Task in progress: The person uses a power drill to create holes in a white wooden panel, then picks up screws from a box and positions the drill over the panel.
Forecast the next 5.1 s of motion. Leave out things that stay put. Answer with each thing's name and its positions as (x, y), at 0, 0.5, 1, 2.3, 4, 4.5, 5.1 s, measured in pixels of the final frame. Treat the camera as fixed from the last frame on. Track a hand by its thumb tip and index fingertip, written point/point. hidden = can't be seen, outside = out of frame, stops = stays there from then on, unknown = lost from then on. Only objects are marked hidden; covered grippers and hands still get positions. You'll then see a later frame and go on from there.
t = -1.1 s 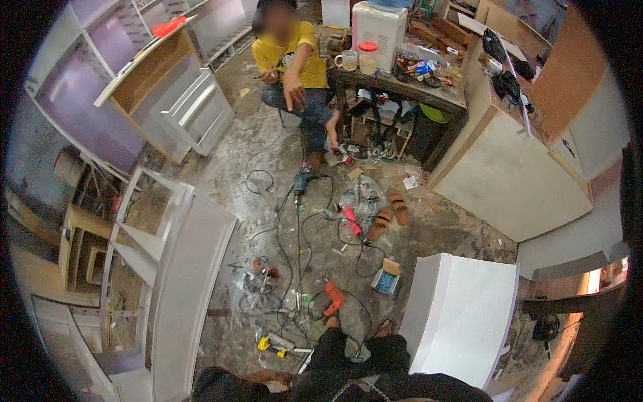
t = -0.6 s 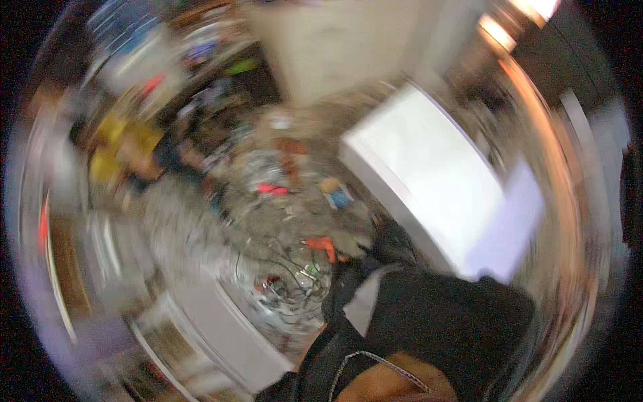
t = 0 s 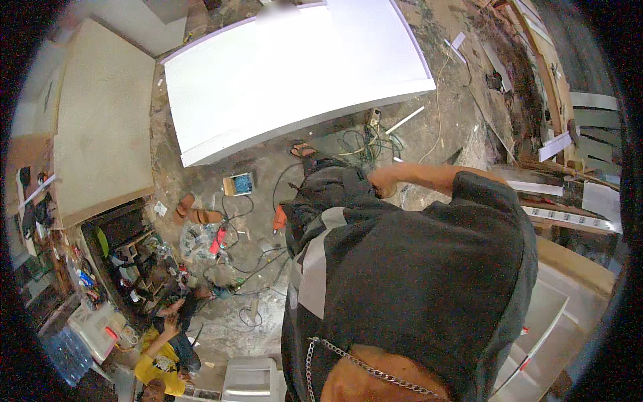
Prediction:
left hand: (279, 279)/(276, 277) (290, 233)/(281, 229) (278, 251)/(284, 243) (343, 192)/(340, 195) (375, 207)/(371, 207) (376, 190)/(372, 191) (378, 191)/(374, 191)
right hand: (376, 199)/(367, 195) (321, 160)/(316, 157) (310, 224)/(303, 213) (308, 121)/(304, 114) (400, 113)/(392, 97) (396, 103)/(392, 93) (386, 107)/(385, 102)

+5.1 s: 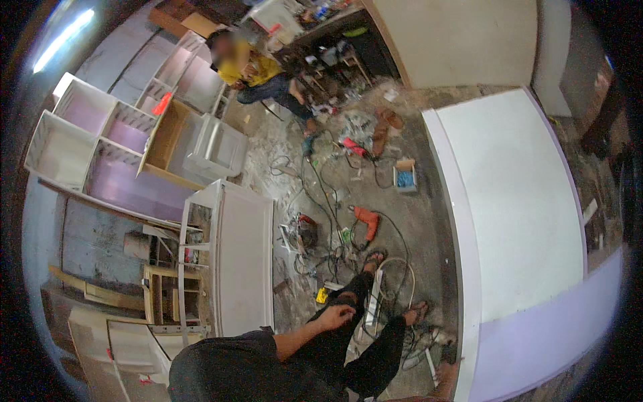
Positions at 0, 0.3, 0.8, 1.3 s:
left hand: (351, 316)/(353, 311) (342, 304)/(345, 303) (331, 235)/(336, 235) (341, 217)/(343, 213)
right hand: (454, 348)/(461, 348) (439, 362)/(449, 362) (310, 383)/(312, 384) (334, 381)/(334, 379)

